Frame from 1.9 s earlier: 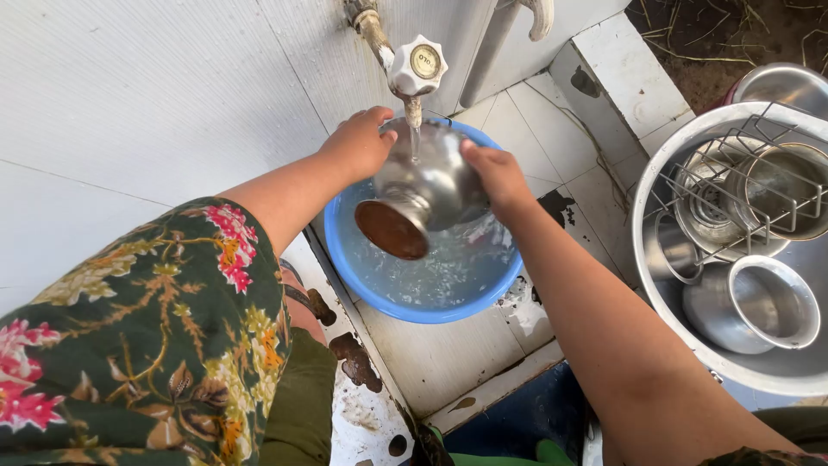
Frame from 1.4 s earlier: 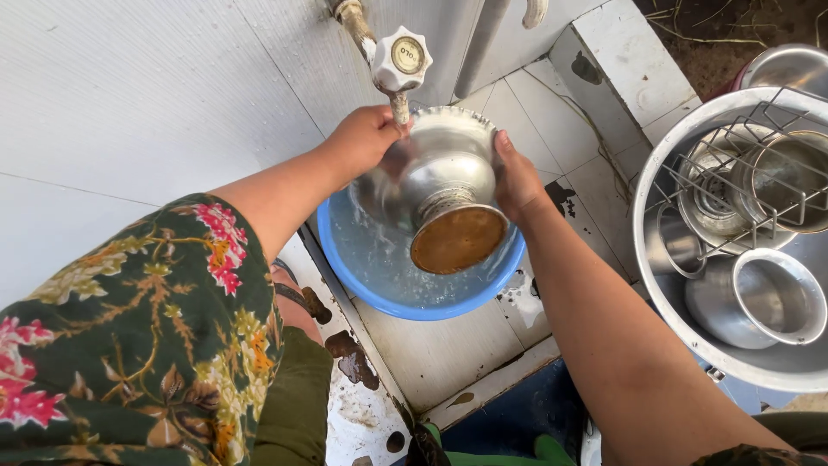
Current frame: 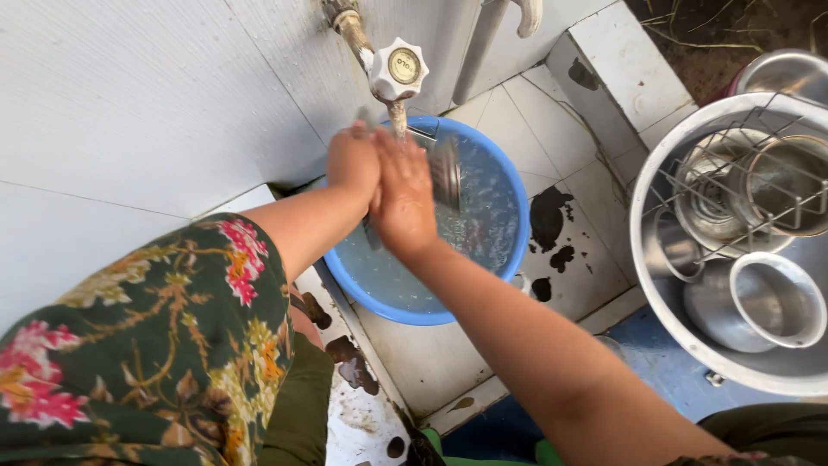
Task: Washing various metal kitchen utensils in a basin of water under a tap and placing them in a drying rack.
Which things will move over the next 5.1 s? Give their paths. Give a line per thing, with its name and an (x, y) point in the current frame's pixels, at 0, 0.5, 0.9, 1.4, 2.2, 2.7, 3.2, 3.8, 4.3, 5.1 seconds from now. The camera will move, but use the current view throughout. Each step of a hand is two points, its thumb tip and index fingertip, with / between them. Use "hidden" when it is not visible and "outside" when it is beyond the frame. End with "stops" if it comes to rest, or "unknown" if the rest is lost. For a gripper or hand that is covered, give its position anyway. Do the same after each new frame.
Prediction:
large steel pedestal bowl with scalloped rim: (411, 179) (395, 151) (414, 150) (417, 134) (397, 141) (378, 139) (432, 158) (438, 161) (441, 163) (454, 175)
left hand: (361, 130)/(369, 129) (340, 123)/(355, 136) (355, 134)/(362, 141) (367, 122)/(399, 134) (367, 120)/(375, 139) (346, 115)/(369, 124) (402, 156)/(385, 172) (402, 196)/(406, 138) (402, 196)/(411, 146) (415, 104)/(402, 115)
right hand: (373, 169)/(378, 134) (397, 189)/(401, 156) (479, 174)/(464, 178) (392, 175)/(402, 169) (414, 125)/(404, 137) (394, 168)/(395, 168) (434, 169)/(439, 165) (442, 174)/(445, 167) (442, 168)/(445, 165) (490, 151)/(479, 157)

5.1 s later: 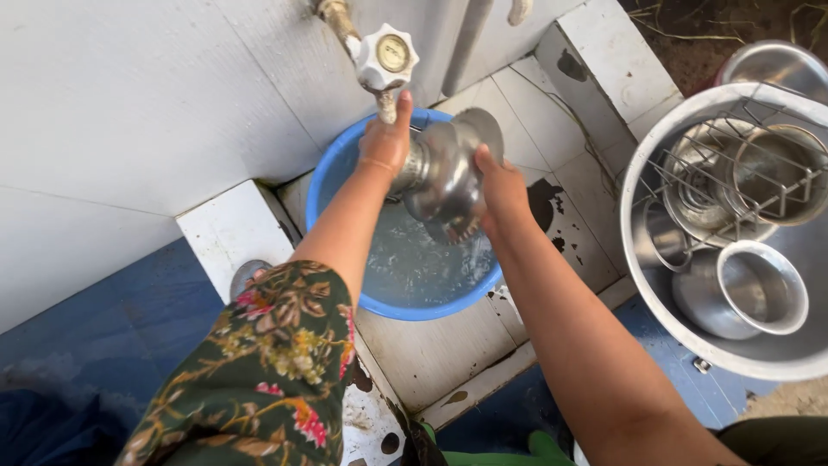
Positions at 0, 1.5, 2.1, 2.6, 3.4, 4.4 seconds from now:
large steel pedestal bowl with scalloped rim: (446, 171) (419, 174) (406, 139) (442, 153) (416, 174) (387, 181)
left hand: (407, 97)/(394, 109) (388, 113)/(402, 134) (358, 149)/(349, 134) (398, 171)/(393, 151) (393, 207)/(383, 192) (343, 194)/(344, 181)
right hand: (484, 146)/(472, 153) (396, 171)/(402, 170) (409, 231)/(402, 193) (409, 225)/(406, 206) (417, 245)/(413, 240) (447, 226)/(425, 218)

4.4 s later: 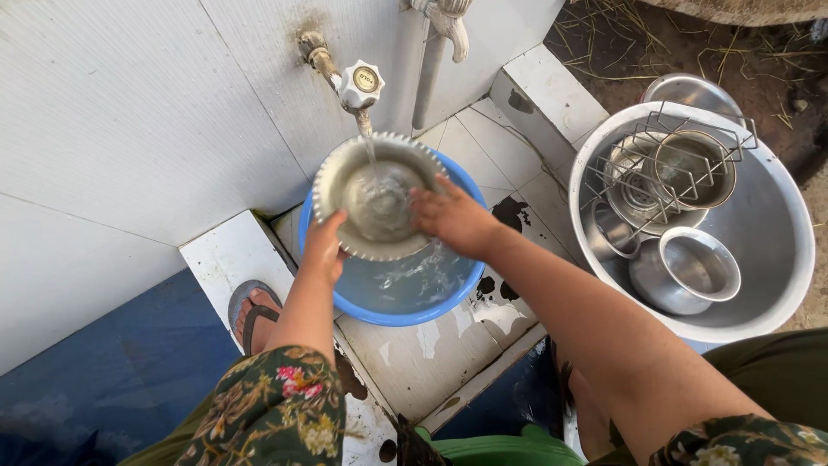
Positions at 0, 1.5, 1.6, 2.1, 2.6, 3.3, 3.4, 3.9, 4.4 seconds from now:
large steel pedestal bowl with scalloped rim: (380, 197) (394, 188) (394, 179) (390, 179) (395, 192) (402, 198) (406, 191) (392, 230) (541, 180)
white star-shaped tap knob: (362, 83) (362, 83) (362, 83) (362, 83) (362, 83) (362, 83) (362, 83) (374, 95) (382, 95)
left hand: (343, 211)/(342, 203) (357, 202)/(348, 185) (357, 196)/(348, 178) (353, 195)/(342, 181) (354, 202)/(350, 192) (344, 180)/(320, 154) (325, 157)/(301, 126) (398, 105)/(345, 74) (376, 111)/(357, 92)
right hand: (435, 230)/(416, 225) (453, 232)/(427, 220) (457, 219)/(430, 203) (462, 209)/(424, 179) (453, 228)/(426, 197) (434, 248)/(424, 242) (434, 242)/(427, 236) (424, 239)/(407, 221) (575, 149)/(565, 142)

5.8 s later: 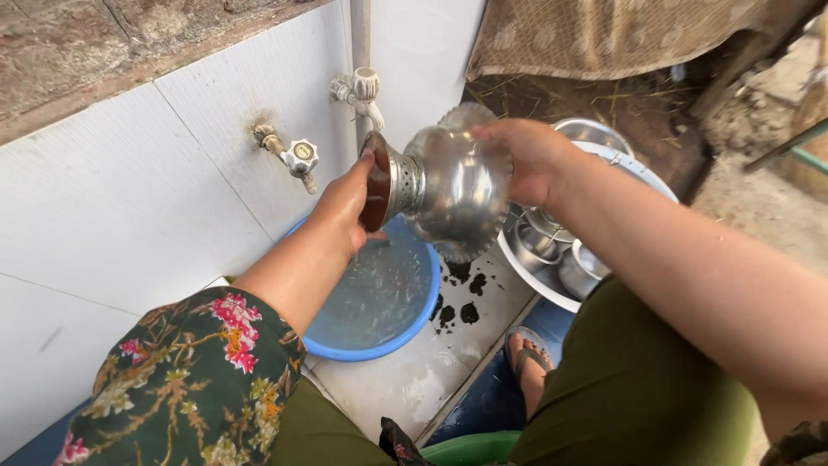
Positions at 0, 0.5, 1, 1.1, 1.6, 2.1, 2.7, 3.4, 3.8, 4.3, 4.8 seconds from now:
large steel pedestal bowl with scalloped rim: (442, 181) (441, 177) (453, 181) (452, 186) (455, 168) (631, 115) (656, 202) (634, 216) (637, 214) (656, 209) (656, 209)
left hand: (367, 152)/(377, 171) (369, 153)/(376, 175) (377, 160)/(388, 181) (376, 163)/(391, 180) (366, 145)/(385, 160) (432, 142)/(435, 162) (528, 137)/(528, 158) (515, 151)/(516, 172) (512, 152)/(514, 171) (479, 143)/(481, 163) (360, 206)/(344, 185)
right hand: (478, 129)/(465, 136) (480, 116)/(466, 122) (480, 121)/(467, 128) (477, 126)/(467, 132) (493, 125)/(478, 135) (695, 107)/(674, 111) (656, 243)/(661, 226) (621, 246)/(625, 229) (625, 245)/(616, 230) (590, 176)/(579, 168) (380, 176)/(379, 158)

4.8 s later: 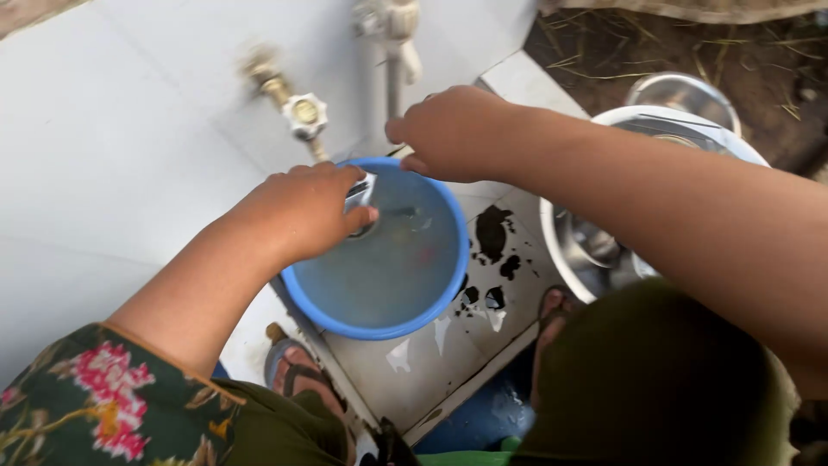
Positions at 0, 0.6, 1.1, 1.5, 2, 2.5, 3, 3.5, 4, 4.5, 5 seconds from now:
small round steel footed pot: (361, 223) (376, 217) (374, 244) (372, 267) (387, 227) (357, 190) (352, 196) (348, 207) (355, 215) (363, 185) (369, 187)
white star-shaped tap knob: (305, 115) (305, 115) (305, 115) (305, 115) (305, 115) (320, 125) stops
steel box grater: (360, 194) (360, 194) (369, 199) (369, 214) (369, 236) (370, 261) stops
left hand: (372, 212)/(357, 177) (334, 233)/(328, 193) (336, 234)/(331, 198) (339, 230)/(333, 192) (312, 156)/(266, 111) (317, 149)/(336, 113) (343, 142)/(311, 115) (333, 142)/(314, 103) (344, 150)/(319, 75) (342, 184)/(353, 205) (349, 199)/(335, 176)
right hand: (402, 170)/(405, 143) (387, 254)/(382, 249) (383, 258)/(372, 253) (384, 236)/(386, 230) (411, 193)/(413, 194) (387, 224)/(373, 217) (372, 234)/(349, 227) (363, 252)/(338, 242) (378, 257)/(354, 247) (342, 237)/(343, 222) (363, 232)/(362, 225)

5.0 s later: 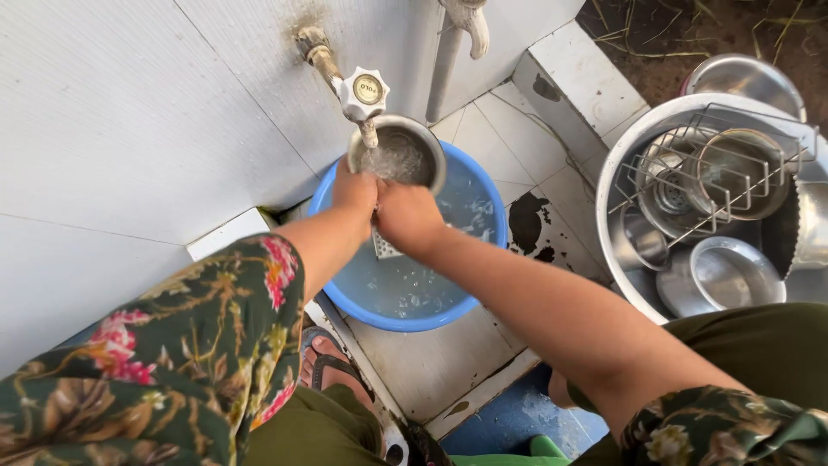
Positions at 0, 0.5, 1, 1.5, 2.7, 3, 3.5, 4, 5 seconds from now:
small round steel footed pot: (397, 158) (400, 158) (402, 177) (382, 177) (402, 183) (395, 178) (376, 167) (397, 152) (399, 174)
left hand: (373, 170)/(358, 144) (367, 163)/(362, 129) (398, 164)/(407, 145) (358, 136)/(366, 157) (387, 159)/(375, 137) (379, 137)/(362, 144) (346, 160)/(355, 169) (362, 139)/(365, 145) (367, 167)/(370, 138)
right hand: (390, 208)/(388, 199) (384, 209)/(381, 203) (398, 154)/(386, 159) (412, 136)/(393, 149) (440, 151)/(422, 159) (437, 144)/(421, 152) (400, 138)/(393, 158) (369, 181)/(370, 172) (409, 217)/(397, 204)

